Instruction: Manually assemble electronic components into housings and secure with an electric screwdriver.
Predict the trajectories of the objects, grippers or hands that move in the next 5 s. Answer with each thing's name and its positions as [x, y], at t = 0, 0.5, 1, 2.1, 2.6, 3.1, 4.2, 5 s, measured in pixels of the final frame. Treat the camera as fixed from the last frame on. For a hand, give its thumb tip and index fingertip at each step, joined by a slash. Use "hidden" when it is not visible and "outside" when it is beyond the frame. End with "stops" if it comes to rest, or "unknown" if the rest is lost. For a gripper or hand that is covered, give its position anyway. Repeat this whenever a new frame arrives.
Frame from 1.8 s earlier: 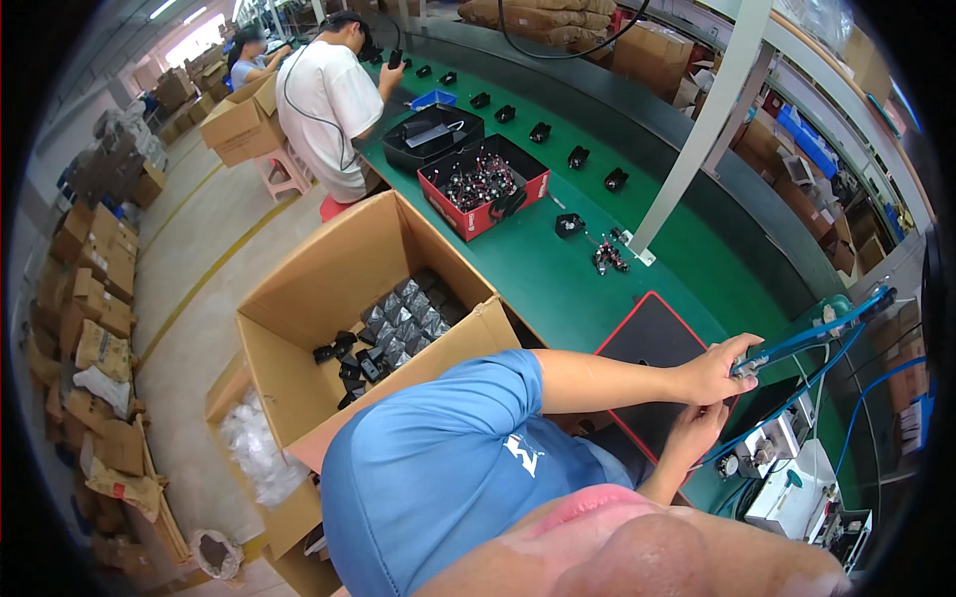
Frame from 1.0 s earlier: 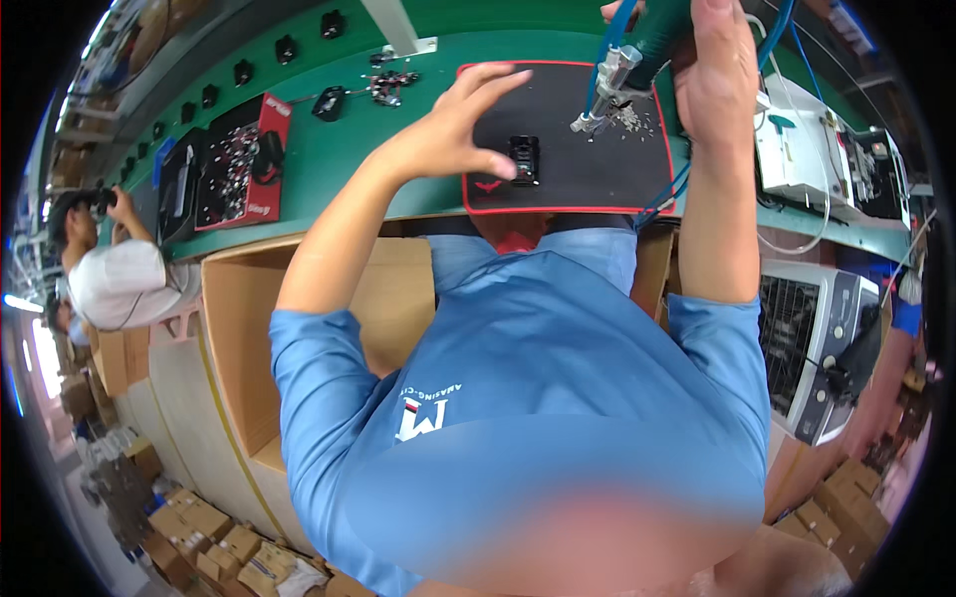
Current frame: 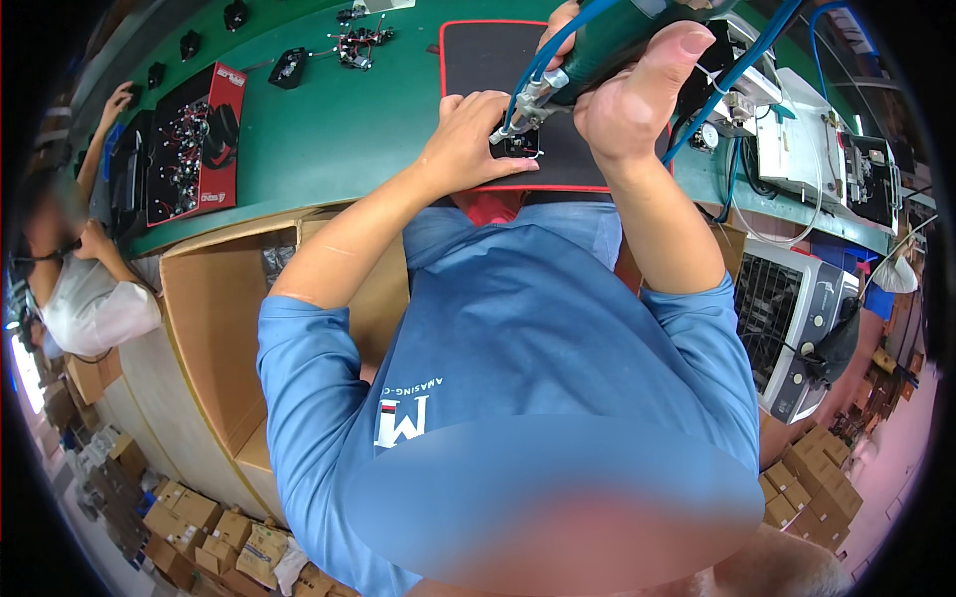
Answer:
green electric screwdriver with blue hose: [609, 42] [603, 40] [625, 34] [606, 34] [602, 40] [576, 34] outside outside
black plastic housing: [517, 137] [516, 136] [509, 137] [512, 139] [514, 136] [507, 136] outside hidden
left hand: [530, 170]/[516, 110] [531, 172]/[518, 109] [515, 153]/[508, 124] [525, 174]/[520, 96] [529, 168]/[515, 105] [519, 166]/[512, 101] [356, 52]/[355, 12] [298, 315]/[292, 307]
right hand: [726, 45]/outside [704, 41]/outside [812, 71]/outside [717, 38]/outside [706, 50]/outside [701, 14]/outside [470, 119]/[465, 102] [407, 44]/[410, 33]

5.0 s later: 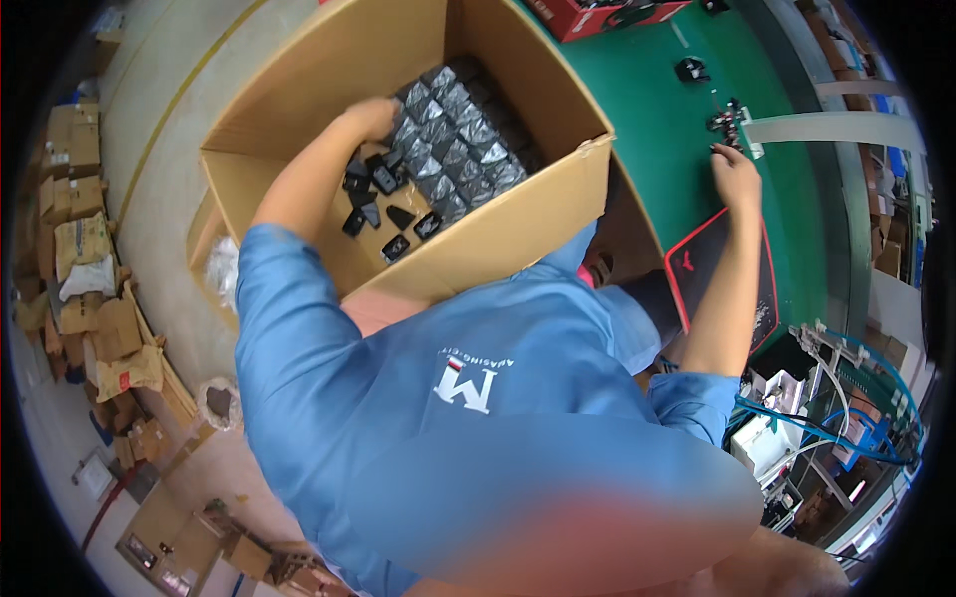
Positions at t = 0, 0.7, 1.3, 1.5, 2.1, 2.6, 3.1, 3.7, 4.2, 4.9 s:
black plastic housing: hidden hidden [685, 159] [695, 236] [691, 260] stops
small circuit board with wire: [717, 149] [712, 284] [693, 284] [691, 282] [699, 287] [694, 273] [696, 274] [698, 287] [700, 297] [696, 275]
left hand: [387, 131]/[389, 120] [388, 184]/[395, 168] [668, 176]/[711, 146] [679, 235]/[719, 243] [655, 280]/[714, 244] [665, 274]/[715, 263] stops
right hand: [714, 150]/[716, 144] [706, 288]/[722, 280] [684, 288]/[699, 280] [682, 287]/[696, 280] [691, 293]/[702, 290] [685, 283]/[698, 279] [694, 284]/[700, 281] [693, 302]/[705, 292] [695, 306]/[705, 300] [692, 283]/[704, 278]

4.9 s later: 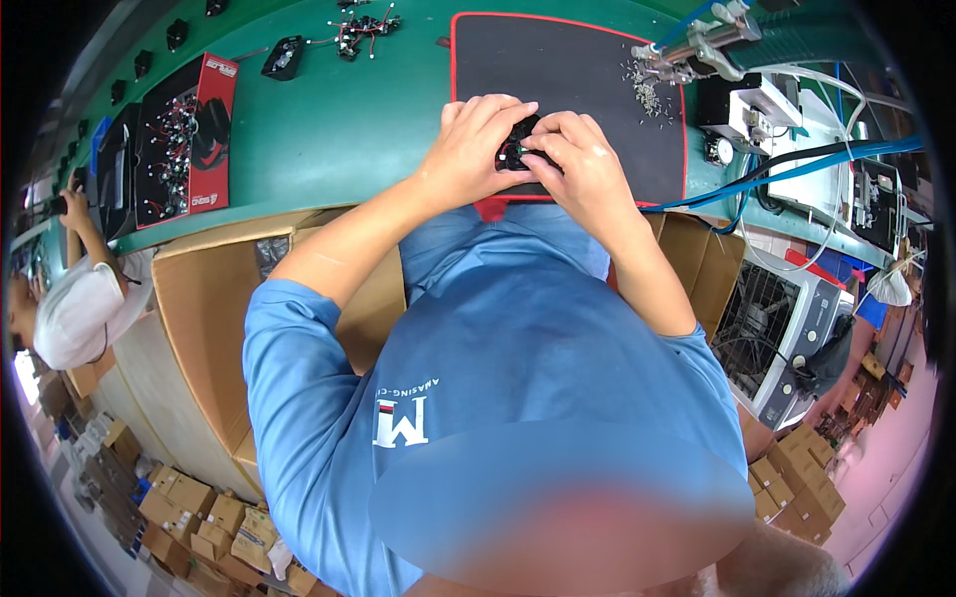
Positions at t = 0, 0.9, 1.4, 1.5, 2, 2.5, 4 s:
green electric screwdriver with blue hose: [792, 22] [792, 22] [792, 22] [792, 22] [792, 22] outside [686, 83]
left hand: [521, 176]/[536, 107] [522, 170]/[531, 105] [521, 167]/[529, 102] [521, 168]/[529, 103] [522, 171]/[534, 107] [532, 172]/[531, 113] [531, 173]/[515, 142]

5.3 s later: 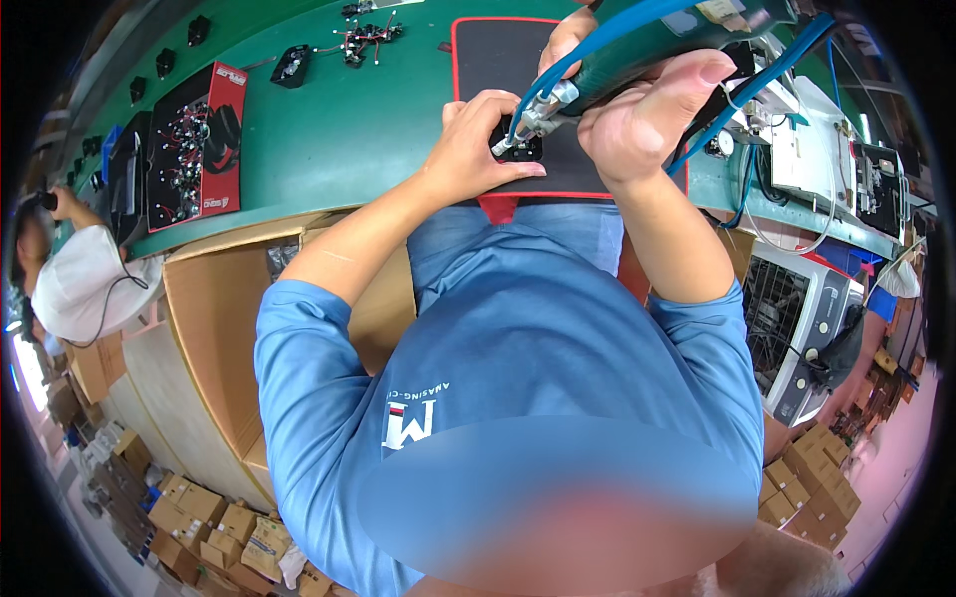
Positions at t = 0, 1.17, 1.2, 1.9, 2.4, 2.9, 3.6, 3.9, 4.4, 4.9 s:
green electric screwdriver with blue hose: [642, 52] [779, 9] stops
black plastic housing: [518, 139] hidden hidden outside stops
black plastic housing: hidden hidden hidden hidden hidden hidden [311, 336] [245, 266] [345, 113] [458, 122]
left hand: [539, 177]/[524, 113] outside outside [294, 343]/[285, 331] [336, 338]/[314, 332] [364, 310]/[327, 310] [322, 327]/[303, 329] [263, 254]/[223, 237] [352, 123]/[347, 88] [470, 154]/[473, 104]
right hand: [742, 80]/outside [660, 136]/[693, 102] [626, 144]/[642, 111] [361, 57]/[354, 39] [374, 107]/[361, 89] [483, 169]/[479, 162] [464, 162]/[459, 154] [407, 46]/[416, 23] [404, 37]/[408, 18] [401, 27]/[393, 11]

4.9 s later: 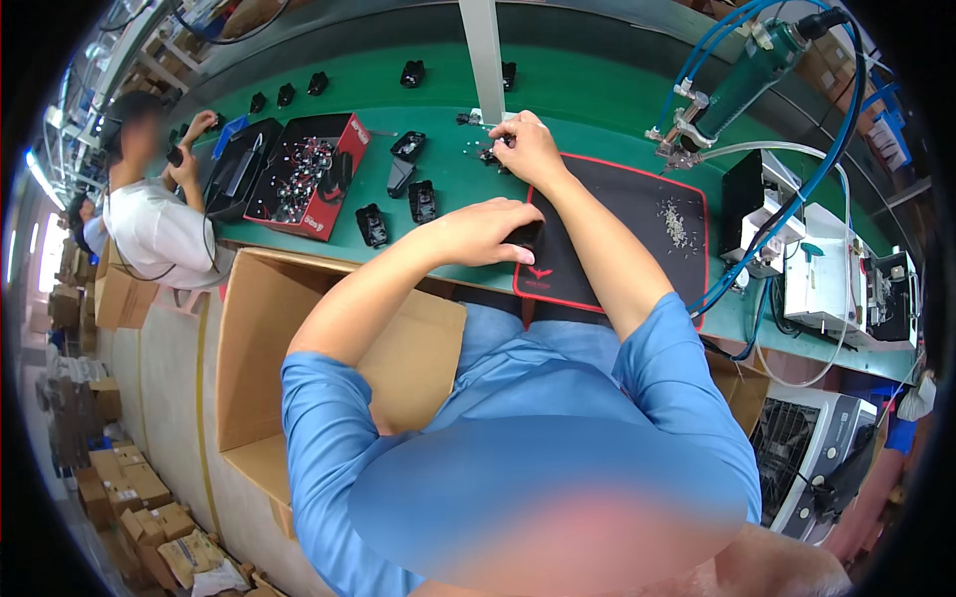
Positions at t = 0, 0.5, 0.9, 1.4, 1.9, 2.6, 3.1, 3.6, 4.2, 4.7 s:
green electric screwdriver with blue hose: [742, 87] [742, 87] [742, 87] [742, 87] [742, 87] [742, 87] [713, 174] [678, 203] [678, 207] [665, 190]
black plastic housing: [524, 234] [562, 244] [562, 260] [578, 264] stops
small circuit board with wire: [503, 140] [614, 264] [618, 269] [625, 272] [585, 271] [582, 270] [581, 266] hidden hidden [578, 267]
left hand: [527, 262]/[539, 223] [553, 266]/[586, 223] [535, 283]/[567, 211] [569, 291]/[597, 242] [577, 293]/[595, 240] [579, 292]/[596, 236] [581, 286]/[588, 249] [580, 290]/[573, 261] [578, 288]/[577, 257] [581, 289]/[591, 234]
right hand: [498, 146]/[496, 131] [612, 271]/[619, 257] [606, 280]/[627, 269] [621, 277]/[629, 271] [588, 283]/[592, 271] [629, 255]/[637, 238] [800, 131]/[722, 84] [773, 180]/[658, 130] [755, 220]/[661, 149] [764, 164]/[650, 125]

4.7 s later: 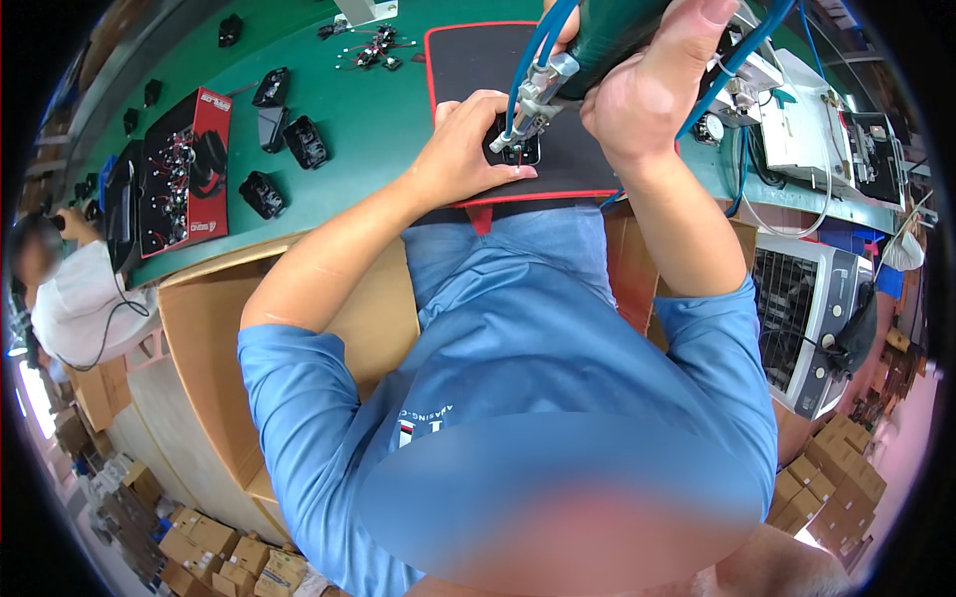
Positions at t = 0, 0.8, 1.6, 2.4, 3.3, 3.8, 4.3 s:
green electric screwdriver with blue hose: [609, 37] [588, 40] [630, 12] hidden hidden hidden hidden
black plastic housing: [515, 142] [516, 142] [515, 141] outside outside outside hidden
black plastic housing: [306, 142] [306, 142] [306, 142] [306, 142] [320, 131] [469, 143] [511, 143]
small circuit board with wire: hidden hidden hidden hidden [508, 125] [556, 167] [529, 151]
left hand: [527, 175]/[520, 110] [530, 176]/[518, 106] [524, 175]/[519, 109] outside [356, 150]/[324, 97] [475, 162]/[495, 102] [517, 176]/[536, 112]
right hand: [771, 3]/outside [749, 7]/outside [764, 5]/outside [710, 104]/[800, 61] [505, 127]/[504, 118] [555, 170]/[557, 156] [536, 165]/[536, 152]

